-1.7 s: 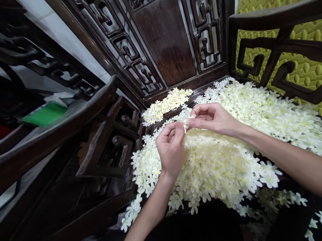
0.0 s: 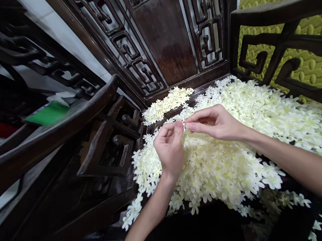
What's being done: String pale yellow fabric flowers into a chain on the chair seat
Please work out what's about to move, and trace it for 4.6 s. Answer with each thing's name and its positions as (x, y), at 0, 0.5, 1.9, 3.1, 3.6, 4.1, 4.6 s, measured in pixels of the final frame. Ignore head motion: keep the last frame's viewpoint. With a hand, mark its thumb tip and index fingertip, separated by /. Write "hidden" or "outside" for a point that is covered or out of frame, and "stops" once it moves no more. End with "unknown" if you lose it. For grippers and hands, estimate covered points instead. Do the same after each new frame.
pale yellow fabric flower: (184, 125) (185, 126) (189, 125) (187, 126) (190, 123) (193, 120) (210, 101)
left hand: (180, 123)/(183, 126) (181, 123)/(183, 127) (187, 125)/(183, 119) (184, 123)/(185, 123) (186, 123)/(183, 122) (181, 121)/(184, 123) (160, 123)/(155, 123)
right hand: (188, 132)/(182, 126) (188, 130)/(182, 126) (189, 123)/(194, 130) (190, 125)/(184, 125) (191, 123)/(191, 124) (193, 120)/(193, 120) (204, 96)/(219, 103)

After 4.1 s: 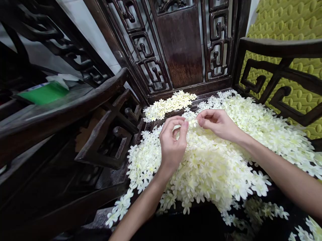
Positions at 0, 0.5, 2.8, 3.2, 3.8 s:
pale yellow fabric flower: (198, 123) (215, 109) (185, 97) (186, 97) (192, 96)
left hand: (188, 123)/(189, 125) (167, 121)/(163, 121) (167, 121)/(162, 121) (169, 121)/(163, 120) (188, 125)/(181, 113)
right hand: (198, 124)/(197, 123) (210, 104)/(222, 112) (188, 104)/(188, 100) (184, 99)/(184, 95) (185, 119)/(178, 116)

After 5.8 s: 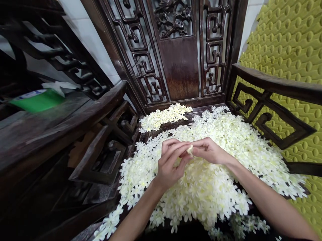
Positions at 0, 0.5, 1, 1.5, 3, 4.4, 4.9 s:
pale yellow fabric flower: (190, 150) (190, 152) (181, 156) (190, 145) (193, 144) (183, 146) (183, 146)
left hand: (189, 155)/(191, 145) (190, 156)/(193, 145) (180, 155)/(186, 149) (187, 152)/(189, 143) (195, 159)/(193, 144) (179, 146)/(181, 144) (180, 147)/(183, 144)
right hand: (190, 153)/(180, 152) (190, 156)/(184, 151) (190, 144)/(180, 156) (188, 154)/(180, 146) (189, 156)/(191, 150) (188, 152)/(188, 142) (188, 150)/(187, 142)

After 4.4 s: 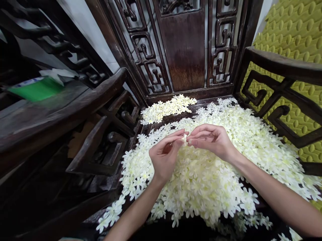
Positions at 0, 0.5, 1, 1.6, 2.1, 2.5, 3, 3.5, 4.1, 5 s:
right hand: (191, 147)/(191, 136) (191, 145)/(191, 136) (192, 146)/(191, 137) (194, 146)/(191, 136) (192, 146)/(191, 137) (193, 145)/(193, 136) (193, 146)/(192, 137) (193, 146)/(191, 137) (193, 146)/(199, 137) (194, 147)/(194, 139)

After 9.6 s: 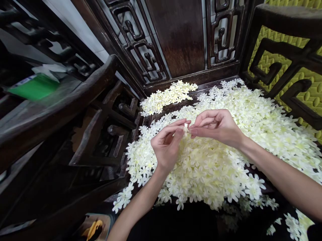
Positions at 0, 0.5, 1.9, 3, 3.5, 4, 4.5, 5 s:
right hand: (194, 137)/(193, 127) (194, 138)/(194, 127) (194, 138)/(195, 129) (194, 137)/(196, 128) (195, 130)/(202, 118) (192, 135)/(200, 122) (192, 137)/(201, 126) (191, 136)/(195, 125)

